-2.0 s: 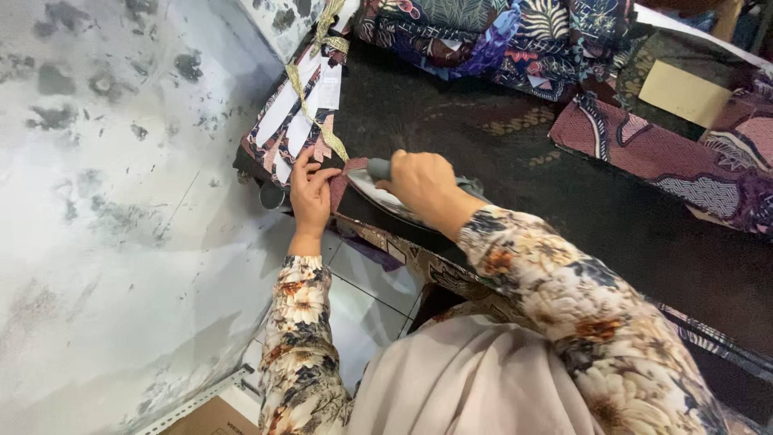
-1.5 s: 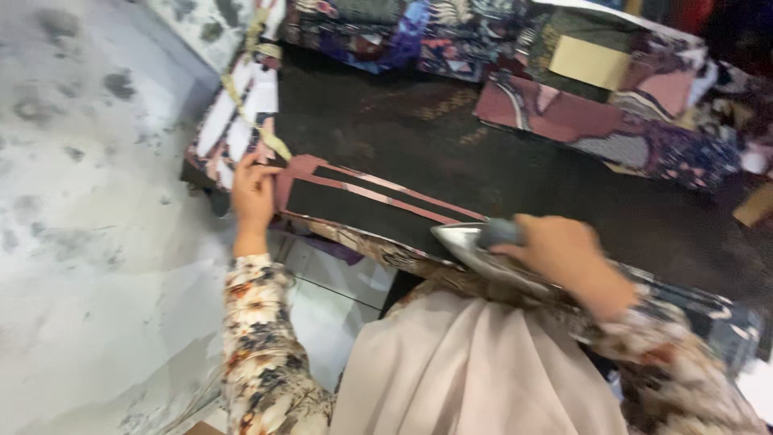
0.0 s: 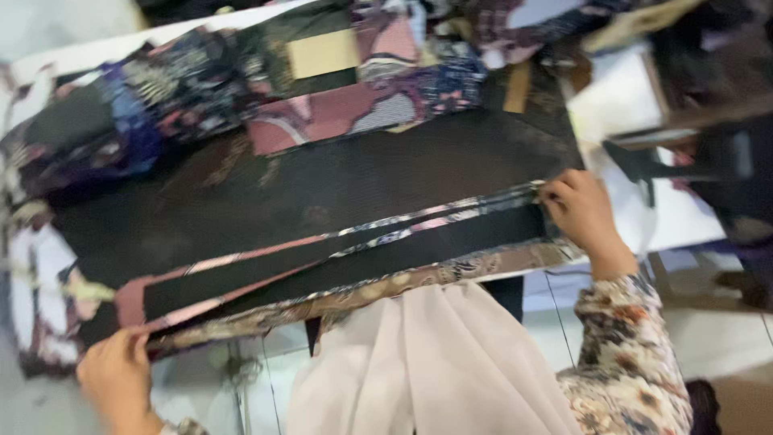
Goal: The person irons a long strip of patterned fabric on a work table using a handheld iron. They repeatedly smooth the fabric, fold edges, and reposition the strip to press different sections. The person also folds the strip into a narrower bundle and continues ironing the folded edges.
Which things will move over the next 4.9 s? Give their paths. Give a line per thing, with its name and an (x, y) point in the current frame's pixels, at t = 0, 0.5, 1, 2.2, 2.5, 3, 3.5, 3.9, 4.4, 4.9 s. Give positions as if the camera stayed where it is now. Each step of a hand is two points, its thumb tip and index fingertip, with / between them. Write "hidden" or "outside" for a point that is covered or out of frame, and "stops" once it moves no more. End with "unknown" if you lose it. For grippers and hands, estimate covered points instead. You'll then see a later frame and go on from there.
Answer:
long batik strip, maroon with leaf print: (350, 256) (372, 255) (335, 158) (315, 167) stops
long batik strip with black backing: hidden hidden (351, 248) (338, 259) (334, 256) (342, 255) stops
left hand: (145, 336)/(140, 337) (84, 303)/(78, 304) (116, 198)/(96, 192) (449, 217)/(448, 200) (454, 213)/(450, 203) (458, 211)/(454, 204) (460, 210)/(464, 199) (459, 210)/(463, 202) (458, 209)/(468, 195) (453, 217)/(466, 196)
right hand: (547, 200)/(547, 195) (589, 185)/(592, 182) (533, 122)/(539, 120) (500, 194)/(507, 182) (519, 193)/(527, 186) (525, 195)/(534, 187) (546, 189)/(557, 183) (570, 179)/(577, 173) (549, 184)/(552, 179) (563, 189)/(555, 180)

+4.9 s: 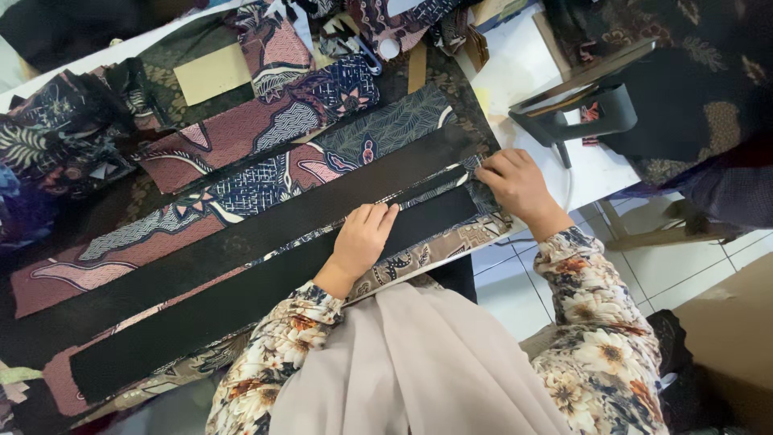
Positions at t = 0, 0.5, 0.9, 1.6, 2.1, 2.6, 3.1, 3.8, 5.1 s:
grey handheld iron: (577, 105) (577, 105) (577, 105) (577, 105) (547, 142) (478, 176) (448, 189) (409, 205) (332, 240)
long batik strip with black backing: (286, 279) (283, 278) (284, 280) (289, 274) (288, 277) (287, 274) (271, 288) (271, 286) (281, 287)
left hand: (387, 228)/(395, 205) (385, 228)/(392, 202) (383, 230)/(392, 204) (433, 204)/(465, 173) (435, 207)/(465, 174) (392, 239)/(403, 213) (331, 243)/(335, 233) (325, 257)/(331, 241) (204, 305)/(206, 295)
right hand: (488, 179)/(479, 173) (488, 181)/(476, 169) (489, 183)/(477, 166) (532, 164)/(537, 153) (539, 125)/(561, 122) (439, 180)/(466, 171) (427, 213)/(439, 176) (380, 231)/(406, 198) (300, 268)/(321, 239)

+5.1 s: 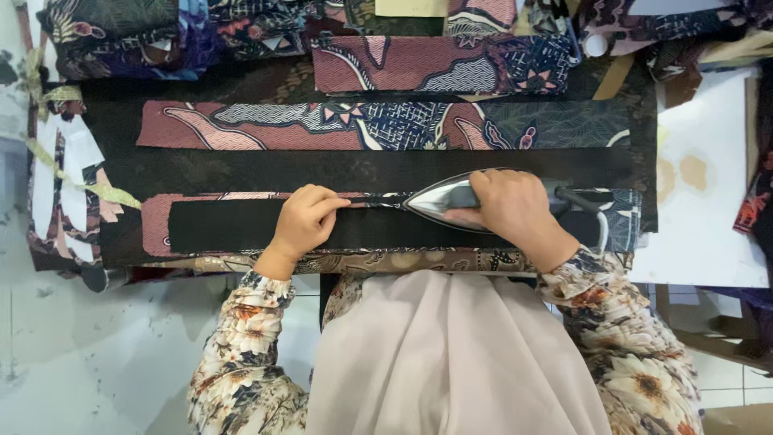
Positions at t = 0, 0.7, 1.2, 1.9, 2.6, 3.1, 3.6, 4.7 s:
grey handheld iron: (477, 202) (402, 205) (377, 212) (372, 215) (324, 219) (268, 228) (230, 231) (189, 232)
long batik strip with black backing: (386, 225) (381, 226) (369, 229) (367, 227) (358, 228) (350, 231) (350, 230) (335, 237)
left hand: (337, 209)/(346, 200) (314, 223)/(323, 209) (222, 221)/(216, 219) (235, 232)/(224, 206) (243, 243)/(249, 225) (187, 249)/(191, 230) (148, 256)/(150, 238) (103, 254)/(104, 237)
right hand: (448, 214)/(484, 196) (379, 220)/(412, 197) (358, 225)/(389, 197) (358, 226)/(385, 198) (315, 231)/(336, 203) (260, 239)/(277, 208) (222, 240)/(237, 208) (176, 241)/(194, 206)

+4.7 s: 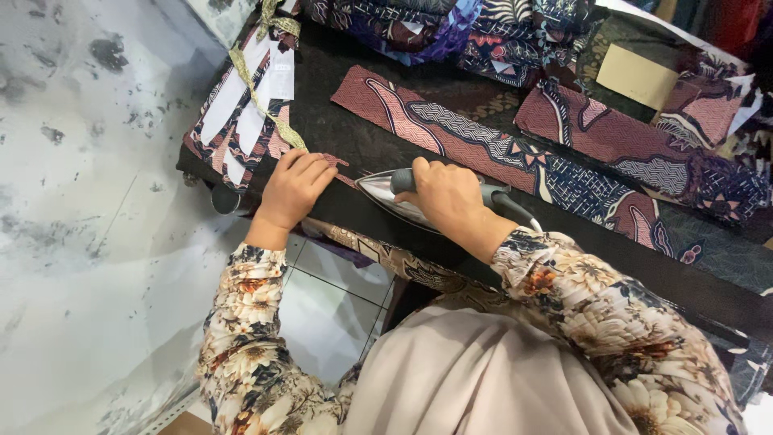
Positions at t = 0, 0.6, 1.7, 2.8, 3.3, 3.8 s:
grey handheld iron: (423, 201) (412, 193) (376, 183) (377, 190) (537, 281) outside
long batik strip with black backing: (486, 256) (483, 253) (479, 250) (527, 271) stops
left hand: (325, 181)/(335, 168) (314, 183)/(325, 170) (291, 170)/(294, 159) (299, 163)/(287, 138) (301, 161)/(289, 133) (553, 258)/(555, 256)
right hand: (394, 200)/(427, 178) (384, 195)/(414, 173) (345, 182)/(373, 160) (343, 192)/(368, 171) (524, 278)/(548, 257) outside

